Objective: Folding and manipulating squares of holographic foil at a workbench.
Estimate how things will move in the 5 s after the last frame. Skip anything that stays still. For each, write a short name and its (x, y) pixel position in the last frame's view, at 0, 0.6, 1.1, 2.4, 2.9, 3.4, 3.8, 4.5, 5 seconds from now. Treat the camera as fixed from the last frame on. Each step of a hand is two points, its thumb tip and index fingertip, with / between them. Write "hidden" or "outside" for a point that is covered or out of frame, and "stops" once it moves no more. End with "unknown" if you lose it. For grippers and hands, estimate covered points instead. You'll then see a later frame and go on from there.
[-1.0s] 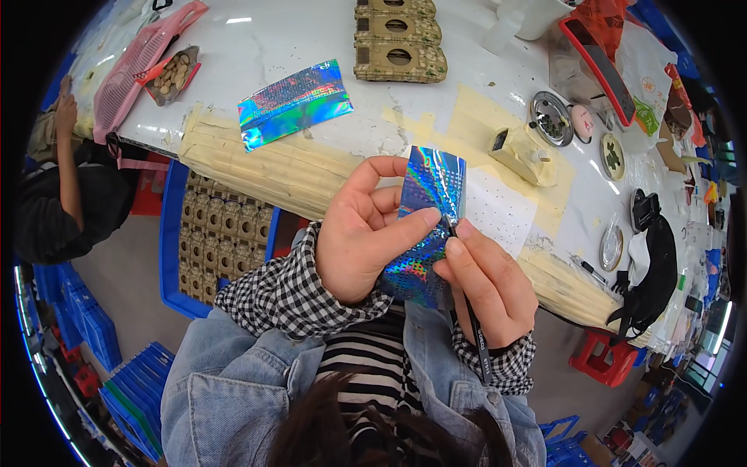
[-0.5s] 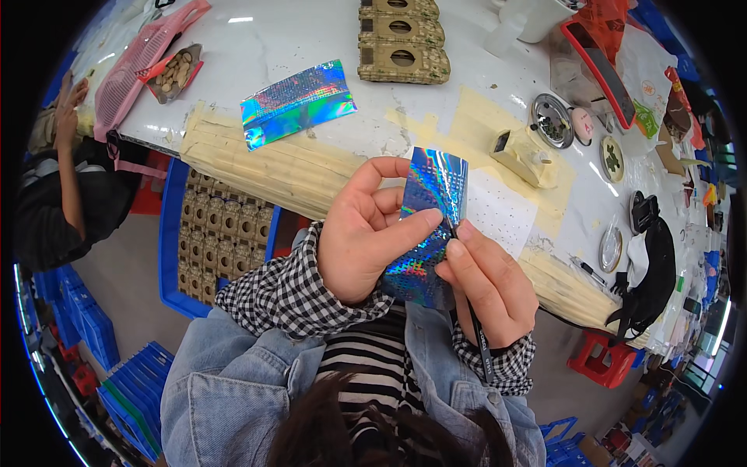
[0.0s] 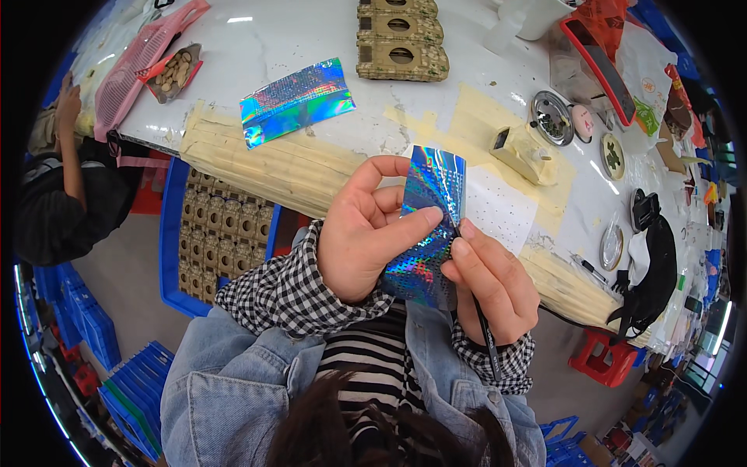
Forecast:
blue holographic foil sheet: (428, 226) (429, 229) (428, 230) (351, 169) (351, 171) (452, 222) (444, 228) (436, 233) (436, 235)
black tweezers: (479, 307) (492, 305) (485, 307) (485, 278) (504, 284) (494, 319) (481, 311) (476, 308) (471, 309)
left hand: (432, 214)/(416, 170) (432, 216)/(418, 171) (431, 217)/(417, 172) (304, 152)/(296, 114) (312, 154)/(303, 119) (425, 213)/(423, 172) (433, 220)/(427, 169) stops
right hand: (442, 265)/(458, 242) (449, 265)/(465, 242) (445, 263)/(462, 240) (468, 240)/(480, 227) (481, 247)/(496, 234) (445, 283)/(473, 262) (442, 270)/(462, 247) stops

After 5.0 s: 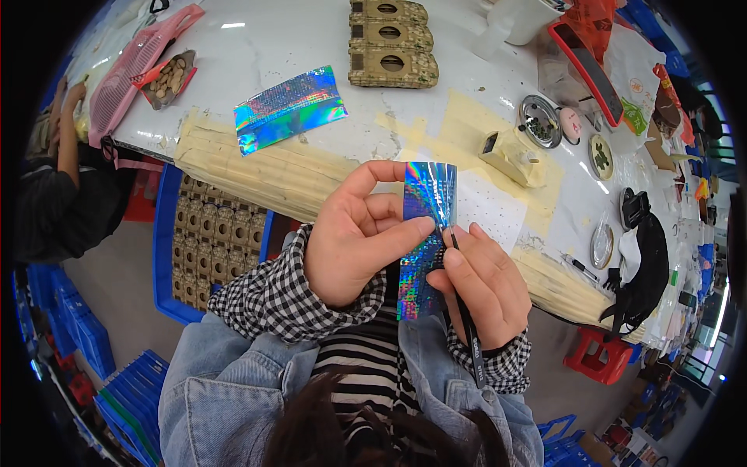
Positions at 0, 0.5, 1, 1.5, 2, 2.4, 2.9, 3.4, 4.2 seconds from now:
blue holographic foil sheet: (427, 238) (429, 239) (427, 243) (427, 244) (427, 244) (427, 244) (444, 228) (381, 162) hidden
black tweezers: (463, 308) (460, 313) (465, 318) (468, 320) (464, 319) (467, 318) (486, 319) (499, 312) (483, 289)
right hand: (429, 272)/(448, 250) (429, 277)/(439, 259) (428, 276)/(444, 257) (427, 280)/(445, 261) (428, 278)/(444, 259) (431, 278)/(447, 258) (441, 283)/(461, 261) (460, 281)/(479, 264) (465, 254)/(479, 234)

